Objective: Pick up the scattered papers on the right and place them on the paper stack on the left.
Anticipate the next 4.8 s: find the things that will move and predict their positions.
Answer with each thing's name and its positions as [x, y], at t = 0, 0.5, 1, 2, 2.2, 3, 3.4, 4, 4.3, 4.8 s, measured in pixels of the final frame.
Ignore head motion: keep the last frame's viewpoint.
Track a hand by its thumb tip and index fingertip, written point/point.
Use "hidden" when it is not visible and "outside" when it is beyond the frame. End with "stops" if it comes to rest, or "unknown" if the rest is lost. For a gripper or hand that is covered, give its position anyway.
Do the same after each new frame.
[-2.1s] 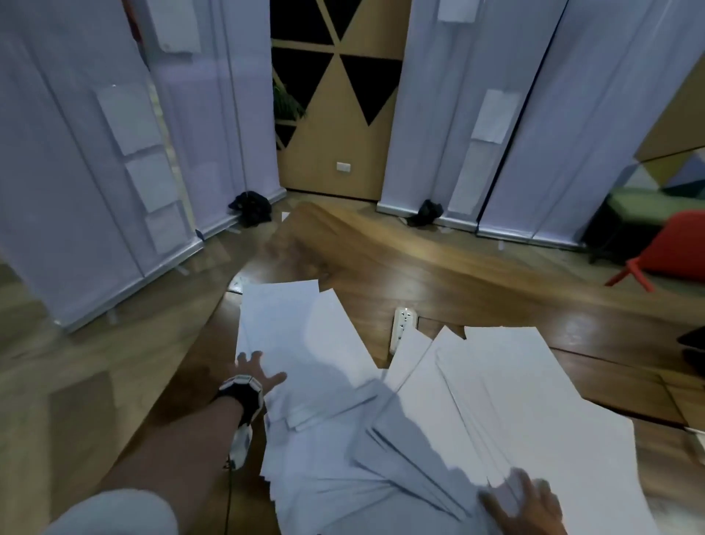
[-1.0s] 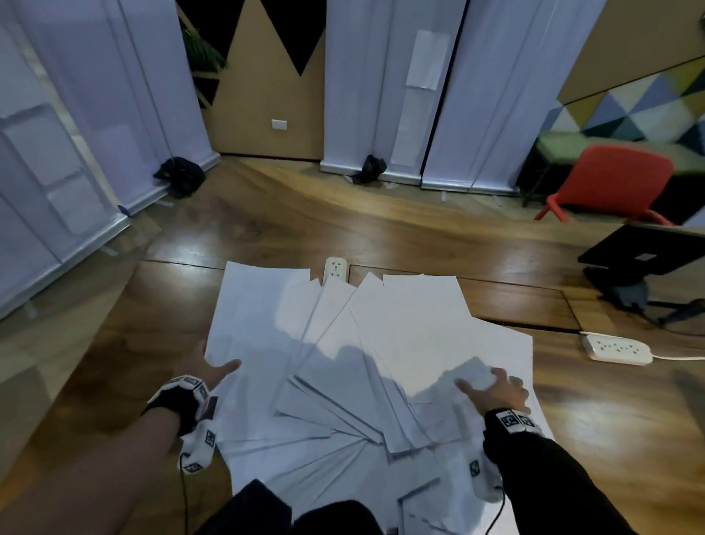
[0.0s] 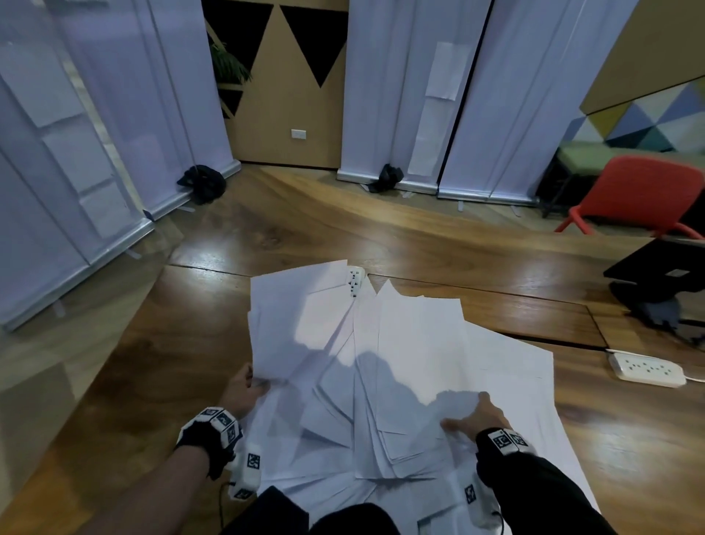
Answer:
stack of white papers: [369, 381] [349, 392] [346, 388] [340, 389] [339, 411] [339, 411] [339, 411] [339, 411] [339, 411] [330, 425]
bunch of loose white sheets: [518, 403] [518, 403] [518, 403] [518, 403] [518, 403] [489, 443] [483, 453] [496, 389] [370, 421] [353, 431]
bunch of loose white sheets: [289, 331] [276, 339] [269, 333] [265, 338] stops
left hand: [269, 386]/[268, 371] [264, 383]/[268, 370] [294, 369]/[268, 371] [301, 375]/[277, 394] [284, 374]/[243, 374] [322, 396]/[292, 359] [322, 410]/[297, 362] [321, 413]/[298, 364] [284, 382]/[289, 375] [284, 394]/[282, 395]
right hand: [445, 422]/[472, 406] [402, 407]/[438, 387] [391, 397]/[421, 378] [387, 372]/[396, 347] [478, 403]/[508, 396] [500, 434]/[519, 426] [494, 456]/[503, 445] [523, 380]/[535, 381] [414, 397]/[425, 399] [425, 401]/[435, 401]

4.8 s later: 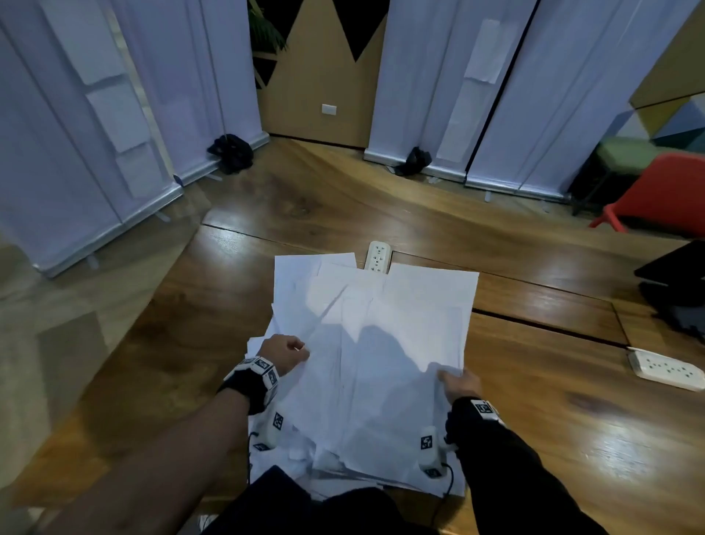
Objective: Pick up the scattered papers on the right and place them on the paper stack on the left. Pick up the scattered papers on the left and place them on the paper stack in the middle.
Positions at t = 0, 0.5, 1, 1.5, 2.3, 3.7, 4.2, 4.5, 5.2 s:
left hand: [308, 352]/[305, 353] [298, 359]/[290, 358] [299, 350]/[266, 343] [296, 346]/[259, 334] [304, 357]/[270, 345] [289, 325]/[290, 336] [326, 335]/[299, 335] [330, 347]/[301, 327] [315, 344]/[285, 339]
right hand: [440, 375]/[449, 377] [449, 375]/[456, 365] [411, 366]/[415, 346] [400, 373]/[404, 375] [379, 369]/[394, 362] [409, 400]/[398, 378] [397, 366]/[414, 362] [383, 375]/[395, 369] [405, 379]/[409, 371]

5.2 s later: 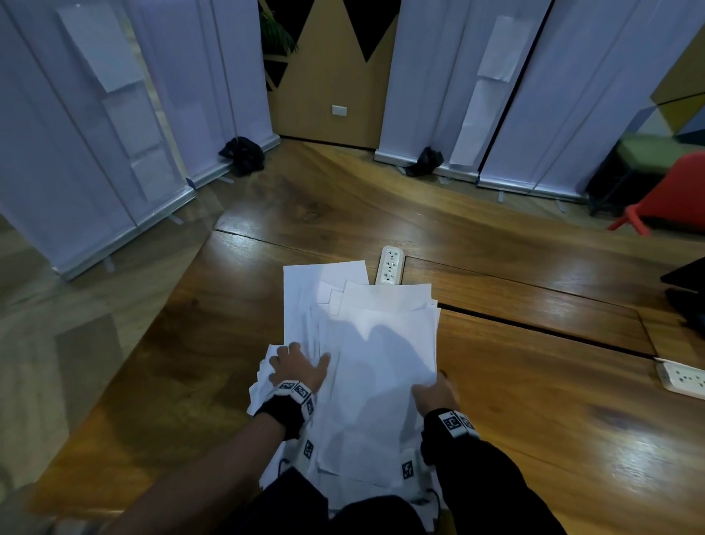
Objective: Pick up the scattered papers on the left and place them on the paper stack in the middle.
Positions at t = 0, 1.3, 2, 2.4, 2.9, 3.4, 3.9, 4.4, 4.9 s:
stack of white papers: [372, 392] [373, 416] [382, 400] [379, 402] [390, 401] [401, 400] stops
bunch of loose white sheets: [300, 325] [335, 295] [302, 343] [302, 343] [307, 360] [305, 355] [297, 337] [289, 364] [296, 365]
left hand: [328, 354]/[297, 348] [307, 296]/[292, 284] [349, 368]/[321, 353] [290, 363]/[252, 362] [306, 372]/[292, 355] [277, 351]/[267, 339] [242, 321]/[235, 314] [232, 355]/[188, 346] [271, 354]/[255, 337]
right hand: [420, 390]/[424, 382] [432, 352]/[428, 376] [412, 385]/[418, 384] [411, 403]/[420, 394] [428, 400]/[434, 387] [443, 408]/[453, 394] stops

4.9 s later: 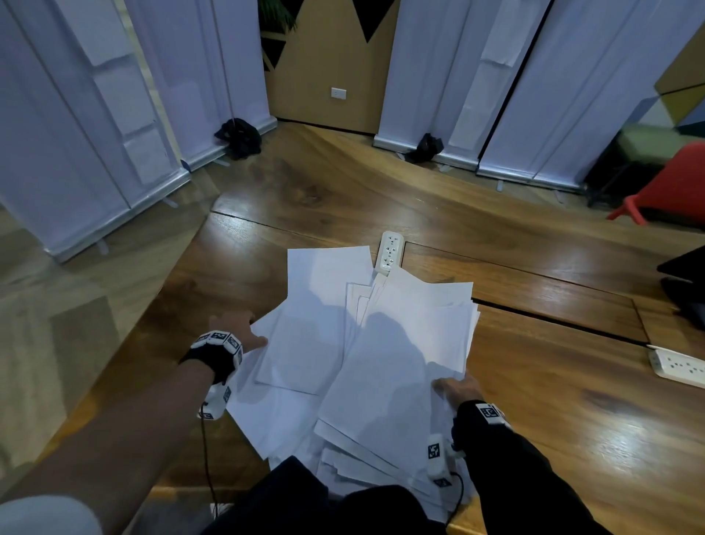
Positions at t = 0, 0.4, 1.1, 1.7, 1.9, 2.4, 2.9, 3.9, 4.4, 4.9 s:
stack of white papers: [394, 386] [394, 382] [395, 379] [391, 386] [394, 388] [407, 383] [417, 387] [409, 382] [405, 385] [388, 391]
bunch of loose white sheets: [295, 347] [308, 338] [298, 254] [311, 322] [311, 322] [315, 325] [324, 333] [322, 326] [321, 318] [348, 215]
left hand: [270, 336]/[254, 319] [282, 337]/[279, 329] [266, 260]/[261, 239] [348, 376]/[342, 333] [359, 361]/[340, 333] [324, 353]/[312, 338] [314, 372]/[296, 342] [316, 324]/[286, 322] [313, 317]/[294, 318] [329, 211]/[313, 200]
right hand: [437, 387]/[448, 376] [437, 387]/[446, 377] [420, 386]/[433, 380] [444, 344]/[454, 359] [435, 384]/[446, 378] [439, 387]/[446, 390] [447, 387]/[460, 393] [446, 387]/[449, 391] [444, 388]/[452, 393] [433, 377]/[441, 379]

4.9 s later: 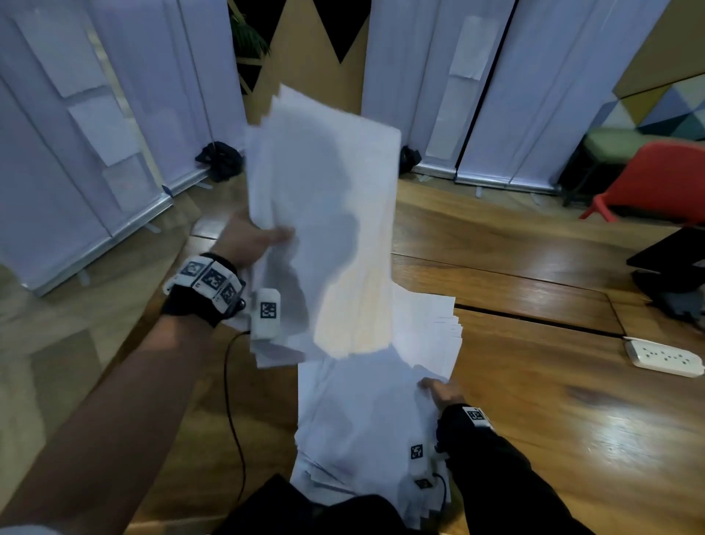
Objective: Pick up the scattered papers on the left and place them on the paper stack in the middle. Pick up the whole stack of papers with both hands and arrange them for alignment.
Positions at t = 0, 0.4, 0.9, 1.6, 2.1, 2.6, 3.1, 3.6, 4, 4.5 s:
stack of white papers: [374, 403] [377, 391] [369, 390] [362, 388] [333, 384] [348, 343] [375, 285] [374, 269] stops
left hand: [299, 229]/[284, 219] [352, 361]/[321, 336] [299, 356]/[290, 362] [320, 335]/[302, 346] [306, 350]/[292, 343] [319, 340]/[313, 322] [324, 304]/[319, 299] [335, 284]/[330, 258] [336, 280]/[330, 251] [337, 294]/[330, 287]
right hand: [418, 385]/[426, 386] [416, 360]/[410, 363] [410, 394]/[408, 386] [395, 396]/[395, 379] [392, 395]/[400, 389] [381, 364]/[390, 361] [407, 319]/[425, 326] [402, 298]/[416, 283] [418, 288]/[438, 266] [405, 295]/[414, 284]

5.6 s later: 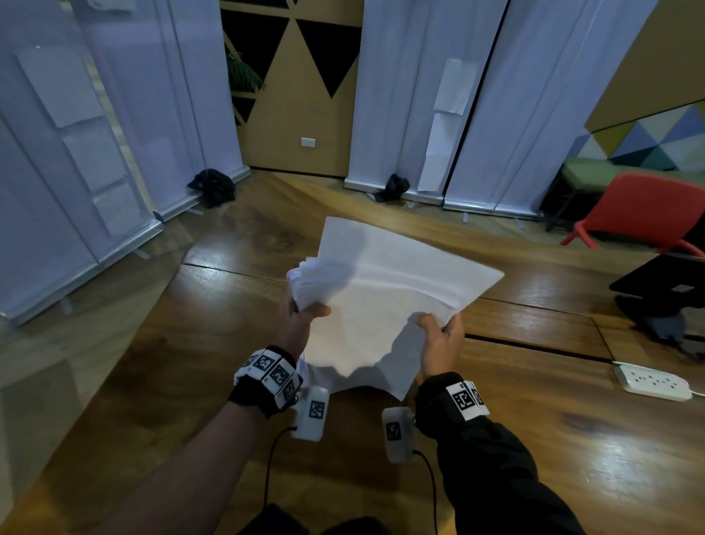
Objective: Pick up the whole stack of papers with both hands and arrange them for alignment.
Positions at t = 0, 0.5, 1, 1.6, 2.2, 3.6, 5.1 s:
stack of white papers: [372, 307] [374, 299] [368, 312] [367, 313] [353, 402] [353, 422] [366, 326]
left hand: [333, 312]/[319, 284] [323, 298]/[322, 279] [326, 326]/[326, 309] [345, 243]/[341, 247] [350, 300]/[332, 317] [327, 353]/[316, 355] [335, 306]/[313, 275]
right hand: [417, 316]/[425, 302] [407, 324]/[419, 308] [396, 334]/[408, 320] [389, 328]/[396, 320] [375, 397]/[382, 390] [376, 395]/[384, 392] [411, 321]/[431, 298]

